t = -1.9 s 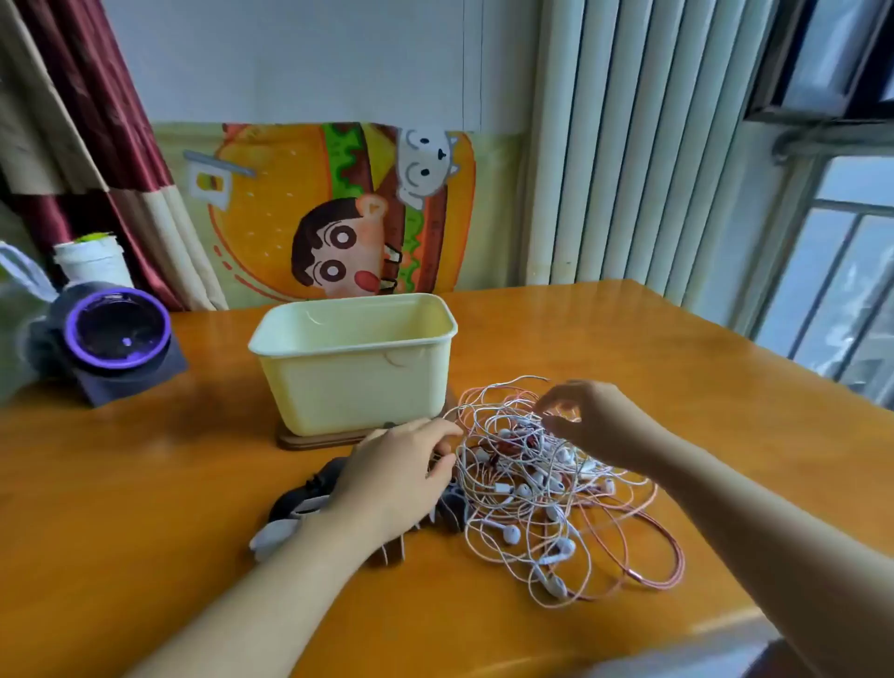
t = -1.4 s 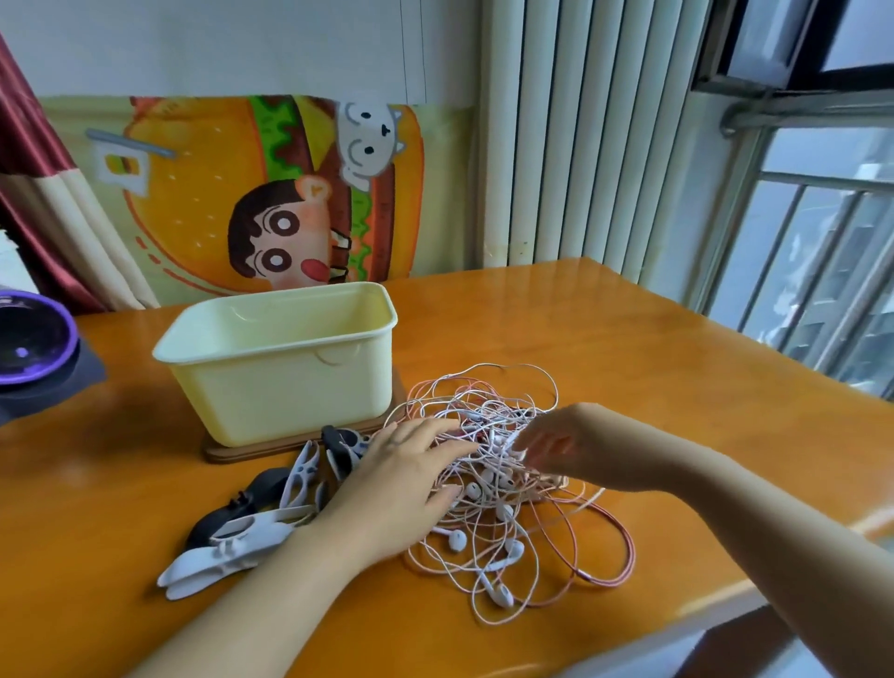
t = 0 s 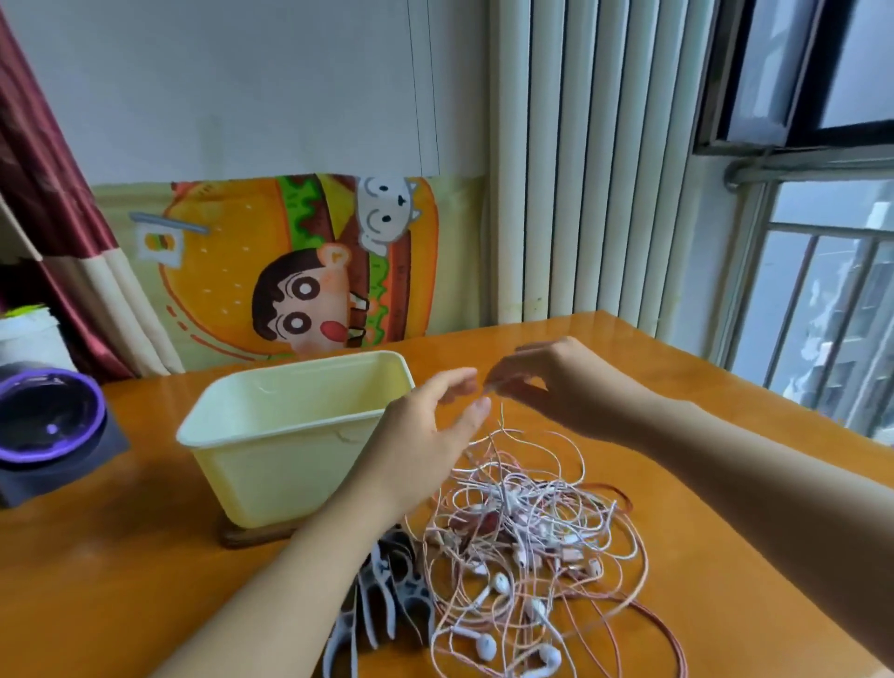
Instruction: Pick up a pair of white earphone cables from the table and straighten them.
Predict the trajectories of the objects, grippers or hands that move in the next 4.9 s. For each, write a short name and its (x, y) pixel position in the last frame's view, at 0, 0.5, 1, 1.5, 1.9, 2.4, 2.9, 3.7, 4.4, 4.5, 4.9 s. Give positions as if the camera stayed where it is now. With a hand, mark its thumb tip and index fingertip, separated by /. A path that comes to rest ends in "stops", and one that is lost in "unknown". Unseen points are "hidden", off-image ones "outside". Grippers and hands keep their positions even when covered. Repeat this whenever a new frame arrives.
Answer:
white earphones with cable: (499, 426) (405, 317) (409, 326) (390, 292) (349, 336) (383, 307) (379, 317) (450, 344) (411, 234) (404, 259) (387, 261)
left hand: (487, 398)/(485, 365) (314, 309)/(330, 313) (238, 303)/(280, 334) (281, 272)/(336, 298) (226, 223)/(259, 195) (323, 225)/(393, 220) (257, 309)/(291, 339) (442, 343)/(440, 314) (378, 223)/(394, 231) (365, 239)/(376, 264) (331, 251)/(341, 289)
right hand: (494, 391)/(482, 387) (532, 323)/(530, 335) (591, 325)/(556, 371) (554, 211)/(537, 235) (524, 436)/(524, 429) (374, 407)/(369, 374) (507, 298)/(494, 312) (447, 304)/(425, 338) (451, 240)/(439, 213) (453, 261)/(450, 231) (459, 251)/(446, 266)

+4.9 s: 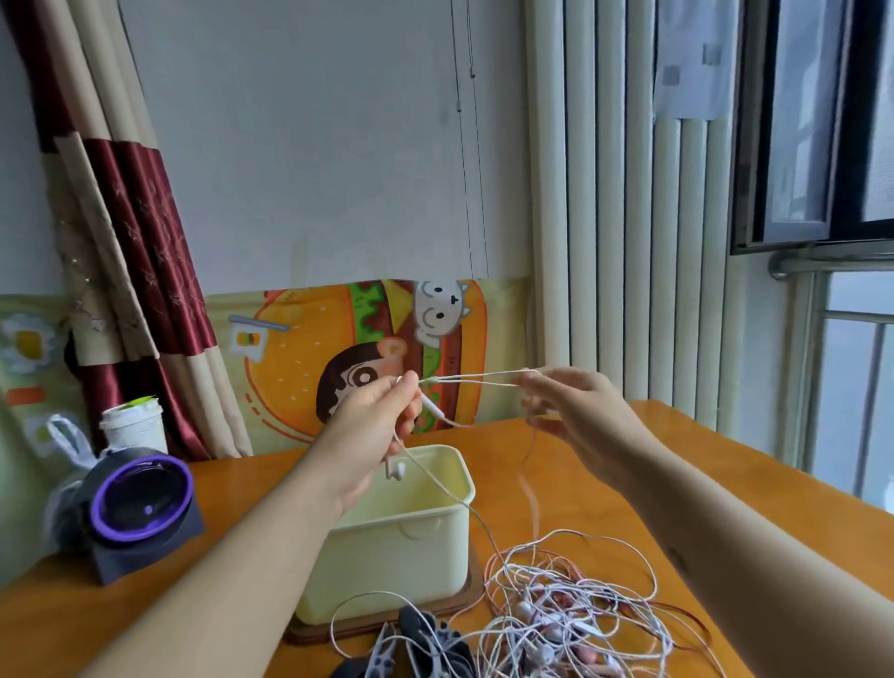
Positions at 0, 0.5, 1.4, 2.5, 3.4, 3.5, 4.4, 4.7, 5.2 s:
white earphones with cable: (458, 380) (423, 390) (414, 385) (545, 481) (436, 401) (444, 395) (394, 373) (379, 445) (349, 426)
left hand: (412, 372)/(420, 404) (349, 347)/(355, 367) (333, 291)/(347, 309) (552, 493)/(547, 486) (383, 301)/(412, 294) (378, 290)/(410, 292) (350, 371)/(362, 377) (328, 462)/(344, 446) (289, 358)/(297, 368)
right hand: (518, 370)/(507, 381) (514, 410)/(526, 428) (546, 400)/(527, 449) (538, 378)/(513, 421) (573, 454)/(571, 474) (571, 495)/(564, 496) (484, 348)/(463, 336) (495, 339)/(458, 339) (335, 572)/(368, 510)

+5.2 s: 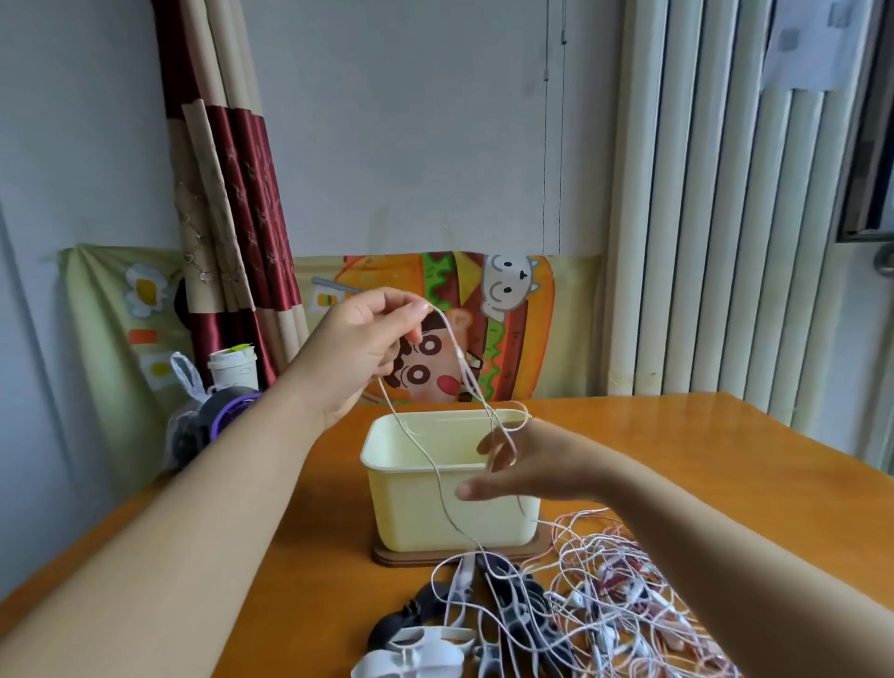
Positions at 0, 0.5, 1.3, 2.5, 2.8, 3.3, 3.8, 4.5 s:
white earphones with cable: (465, 370) (452, 340) (388, 326) (242, 502) (282, 488) (285, 423) (381, 507) (359, 495)
left hand: (420, 305)/(428, 313) (352, 234)/(362, 242) (236, 276)/(248, 282) (186, 346)/(199, 349) (246, 375)/(252, 380) (177, 434)/(185, 436) (360, 492)/(370, 485) (334, 541)/(352, 566)
right hand: (452, 492)/(467, 451) (497, 422)/(499, 428) (553, 214)/(547, 266) (315, 515)/(287, 472) (263, 422)/(266, 428) (361, 401)/(356, 424) (371, 423)/(352, 439) (385, 417)/(376, 441)

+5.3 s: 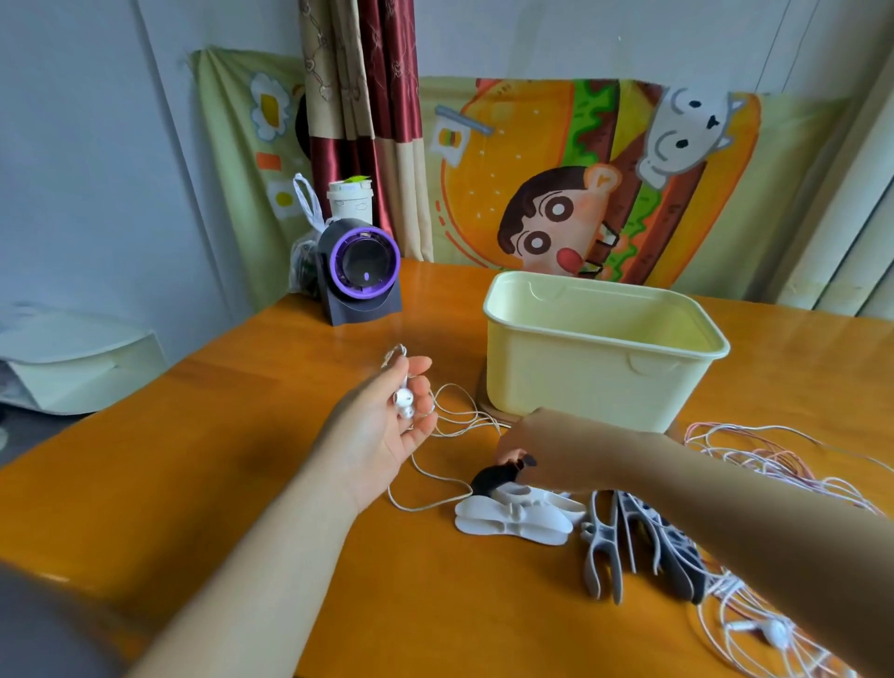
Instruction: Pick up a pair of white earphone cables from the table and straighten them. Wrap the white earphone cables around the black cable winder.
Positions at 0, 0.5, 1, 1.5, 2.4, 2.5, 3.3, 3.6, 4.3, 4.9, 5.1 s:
white earphones with cable: (426, 412) (460, 423) (473, 428) (474, 434) (572, 428) (576, 430) (563, 419) (553, 408) (520, 379) (507, 368) (501, 371)
black cable winder: (501, 474) (528, 405) (488, 391) (486, 399) (557, 391) (552, 396) (534, 391) (543, 398) (510, 383) (498, 375) (493, 374)
left hand: (408, 355)/(432, 361) (439, 395)/(452, 402) (484, 348)/(527, 382) (491, 340)/(518, 394) (570, 388)/(562, 365) (567, 403)/(565, 387) (534, 393)/(548, 368) (544, 395)/(563, 382) (508, 358)/(519, 357) (493, 352)/(506, 349) (488, 349)/(501, 349)
right hand: (514, 463)/(487, 458) (532, 391)/(517, 398) (478, 364)/(484, 380) (493, 355)/(482, 422) (569, 400)/(580, 417) (564, 399)/(575, 413) (555, 384)/(553, 389) (545, 363)/(547, 370) (530, 345)/(533, 352) (503, 364)/(513, 367) (504, 373)/(510, 380)

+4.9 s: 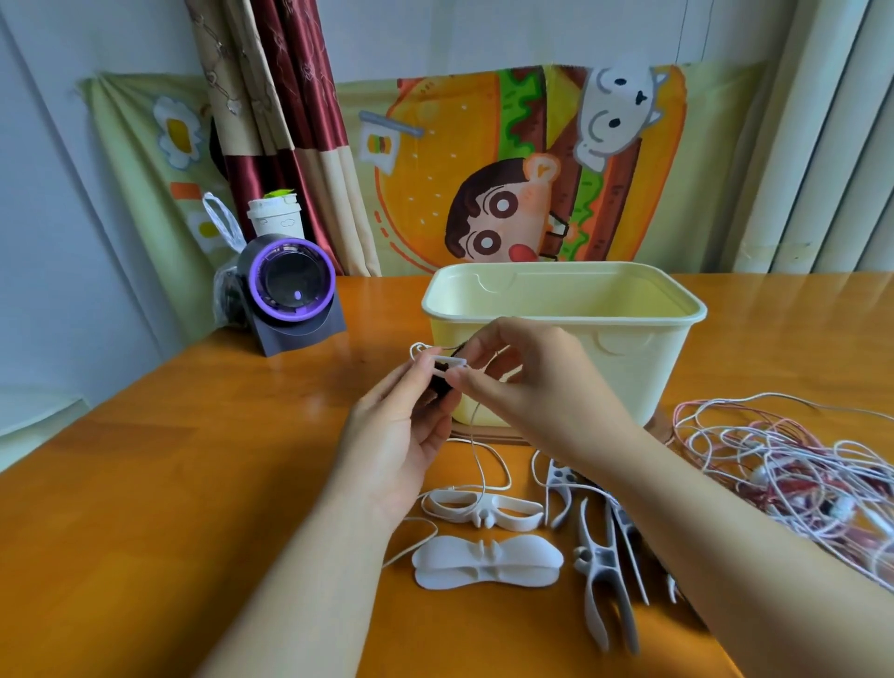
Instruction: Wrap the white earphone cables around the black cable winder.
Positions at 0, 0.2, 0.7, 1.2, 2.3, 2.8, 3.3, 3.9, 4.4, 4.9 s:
white earphones with cable: (454, 369) (447, 373) (445, 377) (461, 375) (463, 398) (458, 399) (446, 383) (454, 376) (450, 364) (508, 416)
black cable winder: (444, 379) (437, 379) (437, 383) (446, 379) (442, 382) (445, 385) (436, 377) (447, 362) (442, 346) (503, 386)
left hand: (435, 352)/(450, 346) (429, 350)/(444, 347) (430, 350)/(451, 345) (454, 367)/(458, 341) (460, 380)/(456, 349) (453, 372)/(456, 364) (434, 358)/(446, 356) (436, 358)/(449, 352) (436, 341)/(446, 323) (519, 402)/(529, 371)
right hand: (447, 364)/(461, 367) (450, 376)/(458, 382) (448, 390)/(441, 359) (450, 384)/(447, 367) (458, 396)/(458, 387) (455, 405)/(445, 388) (441, 392)/(448, 377) (452, 388)/(452, 369) (447, 374)/(442, 359) (525, 316)/(501, 284)

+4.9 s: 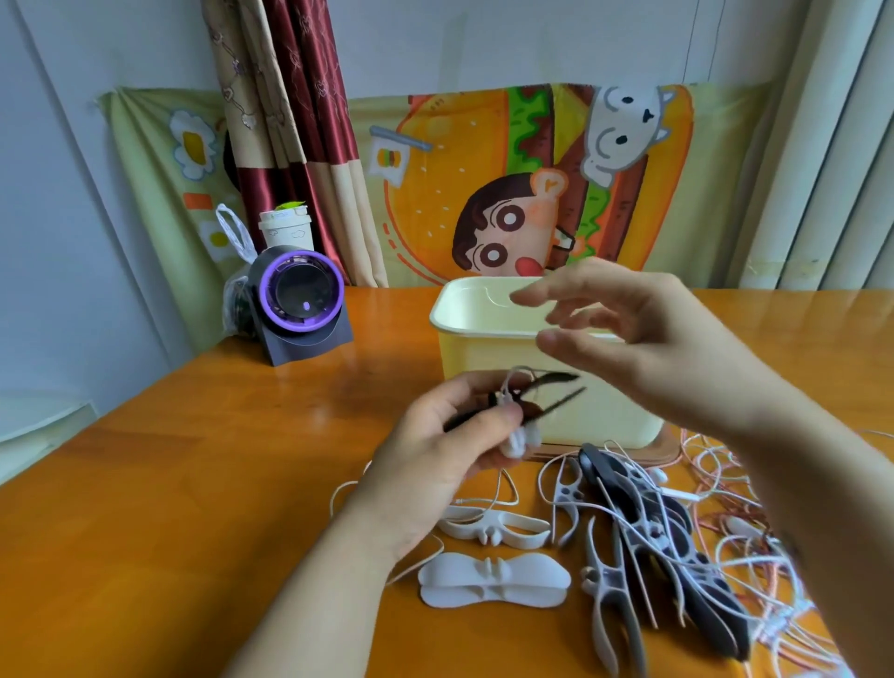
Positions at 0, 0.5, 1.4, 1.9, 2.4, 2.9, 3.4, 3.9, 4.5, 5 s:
white earphones with cable: (515, 433) (528, 487) (512, 455) (450, 388) (483, 401) (482, 399) (497, 401) (499, 381) (501, 393) (501, 391)
black cable winder: (511, 403) (518, 462) (499, 422) (443, 363) (469, 385) (472, 391) (473, 392) (481, 390) stops
left hand: (527, 419)/(537, 388) (539, 485)/(542, 446) (524, 450)/(515, 344) (440, 369)/(451, 356) (460, 372)/(478, 362) (451, 380)/(481, 378) (483, 390)/(498, 381) stops
right hand: (534, 334)/(511, 302) (552, 457)/(529, 453) (492, 417)/(502, 428) (494, 406)/(484, 387) (473, 404)/(470, 390) (481, 408)/(479, 396) (491, 402)/(482, 392) (494, 393)/(497, 373) (496, 375)/(494, 380) (499, 363)/(491, 371)

